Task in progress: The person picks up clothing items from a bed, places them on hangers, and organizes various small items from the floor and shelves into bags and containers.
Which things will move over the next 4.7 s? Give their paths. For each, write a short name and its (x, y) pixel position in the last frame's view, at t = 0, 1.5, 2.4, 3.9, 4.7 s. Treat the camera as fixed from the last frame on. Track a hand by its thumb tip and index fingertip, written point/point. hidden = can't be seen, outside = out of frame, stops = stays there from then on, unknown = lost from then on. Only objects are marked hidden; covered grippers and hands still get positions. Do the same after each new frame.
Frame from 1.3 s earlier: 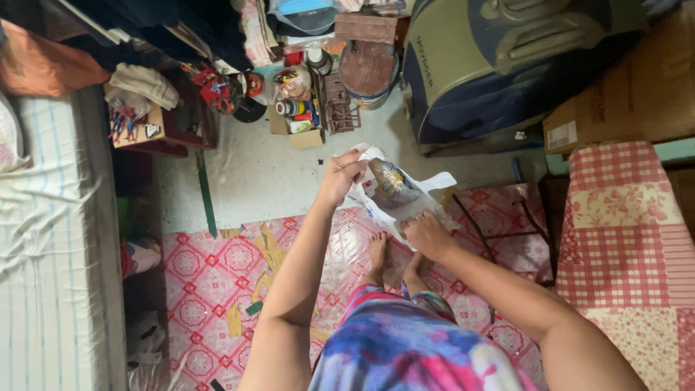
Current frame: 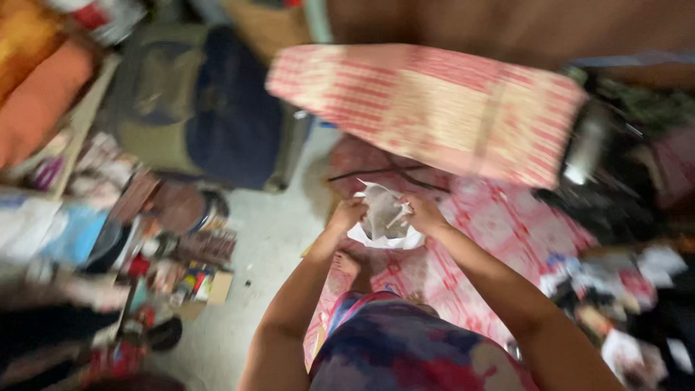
white plastic bag: (384, 218) (692, 329) (668, 312) (642, 307) hidden
left hand: (366, 205)/(368, 201) (682, 302)/(683, 297) (635, 290)/(648, 279) (349, 210)/(348, 193) (265, 191)/(261, 183)
right hand: (403, 215)/(400, 203) (669, 355)/(687, 352) (647, 339)/(667, 349) (415, 174)/(414, 155) (314, 157)/(307, 153)

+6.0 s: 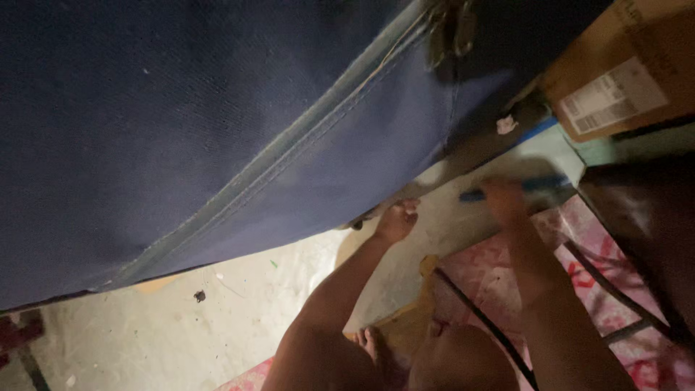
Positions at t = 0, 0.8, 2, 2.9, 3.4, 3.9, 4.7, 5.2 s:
blue plastic tubes: (513, 189) (523, 186) (289, 337) outside outside (123, 263) (162, 226) (148, 225)
crumpled white paper scrap: (506, 125) (506, 125) (227, 351) outside outside (75, 277) (110, 268) (81, 282)
left hand: (414, 214)/(417, 200) (418, 219)/(423, 205) (258, 333)/(249, 302) outside outside (110, 276)/(107, 279) (139, 265)/(133, 266) (114, 274)/(110, 276)
right hand: (490, 192)/(483, 184) (491, 190)/(486, 176) (269, 331)/(253, 306) outside outside (108, 251)/(122, 246) (159, 203)/(178, 192) (151, 212)/(166, 191)

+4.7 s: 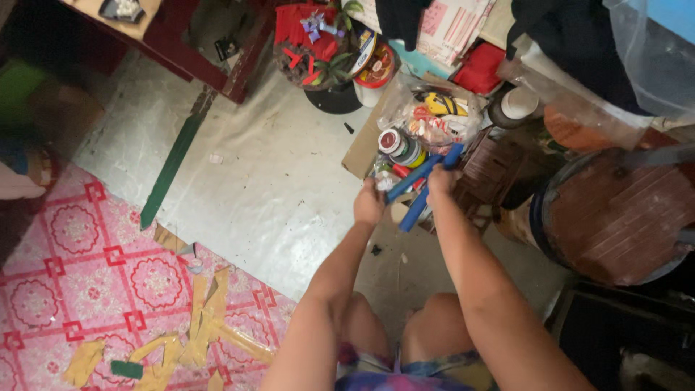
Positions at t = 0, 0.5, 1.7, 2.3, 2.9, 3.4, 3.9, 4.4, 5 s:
blue plastic tubes: (421, 185) (417, 172) (408, 199) hidden hidden hidden hidden hidden hidden
crumpled white paper scrap: (382, 182) (362, 167) (324, 224) outside outside outside outside hidden hidden
left hand: (382, 192)/(377, 184) (361, 172)/(356, 168) (311, 242)/(303, 245) outside outside outside outside outside outside
right hand: (437, 165)/(451, 172) (426, 164)/(450, 163) (351, 213)/(350, 196) outside outside outside outside outside outside

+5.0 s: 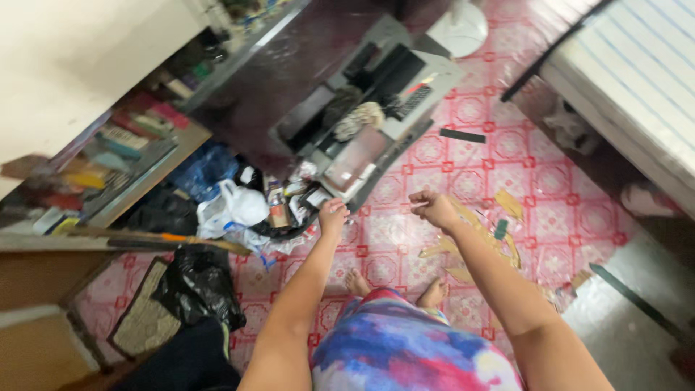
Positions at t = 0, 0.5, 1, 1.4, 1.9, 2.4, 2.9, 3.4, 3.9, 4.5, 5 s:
left hand: (346, 204)/(341, 195) (444, 195)/(442, 184) (501, 163)/(500, 155) (536, 84)/(536, 79) (585, 30)/(584, 27) outside outside outside outside outside outside
right hand: (413, 211)/(411, 199) (532, 223)/(530, 212) (579, 202)/(579, 193) (597, 131)/(597, 125) (646, 65)/(646, 63) (672, 1)/outside outside outside outside outside outside

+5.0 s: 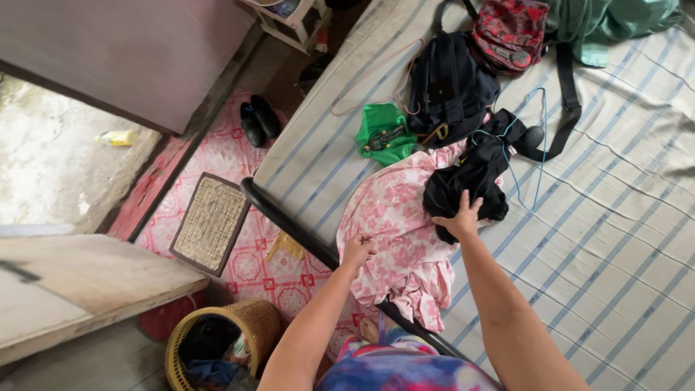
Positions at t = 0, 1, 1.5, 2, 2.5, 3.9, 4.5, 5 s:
black garment: (467, 190) (410, 220) (392, 215) (386, 214) (383, 205) (377, 192) stops
blue wire hanger: (526, 152) (526, 152) (436, 179) (493, 177) (484, 225) (544, 202) (488, 184) (441, 128)
pink wire hanger: (378, 85) (378, 85) (378, 85) (378, 85) (378, 85) (378, 85) (378, 96) (431, 69)
left hand: (375, 240)/(374, 237) (396, 207)/(401, 191) (375, 188)/(393, 185) (376, 211)/(374, 201) (400, 201)/(395, 188) (367, 109)/(362, 122) (353, 142)/(350, 144) (401, 127)/(402, 124)
right hand: (433, 221)/(465, 190) (475, 198)/(471, 196) (415, 226)/(424, 210) (491, 175)/(494, 166) (499, 186)/(513, 167) (490, 150)/(493, 151) (485, 128)/(485, 123) (438, 95)/(452, 82)

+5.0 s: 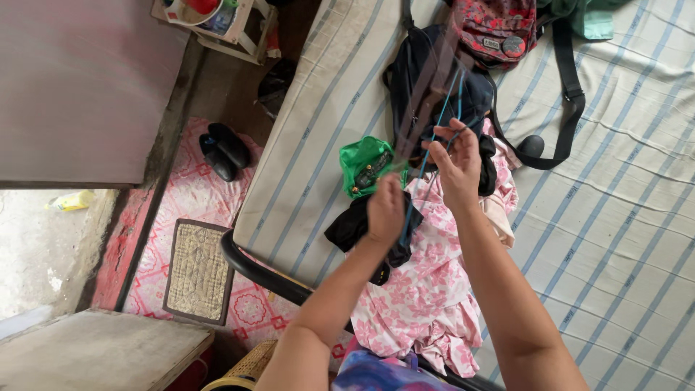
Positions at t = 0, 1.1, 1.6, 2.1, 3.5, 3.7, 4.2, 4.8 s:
blue wire hanger: (437, 152) (481, 190) (503, 208) (585, 282) outside outside outside outside
pink wire hanger: (421, 109) (483, 180) (504, 199) (600, 297) outside outside outside outside
green cloth bag with small tools: (370, 166) (375, 162) (388, 140) (526, 254) outside outside outside outside
left hand: (397, 183)/(397, 178) (370, 182)/(354, 178) (377, 161)/(365, 150) (492, 248)/(494, 215) outside outside outside outside
right hand: (438, 144)/(452, 123) (491, 165)/(501, 153) (512, 185)/(529, 169) (556, 263)/(595, 243) outside outside outside outside

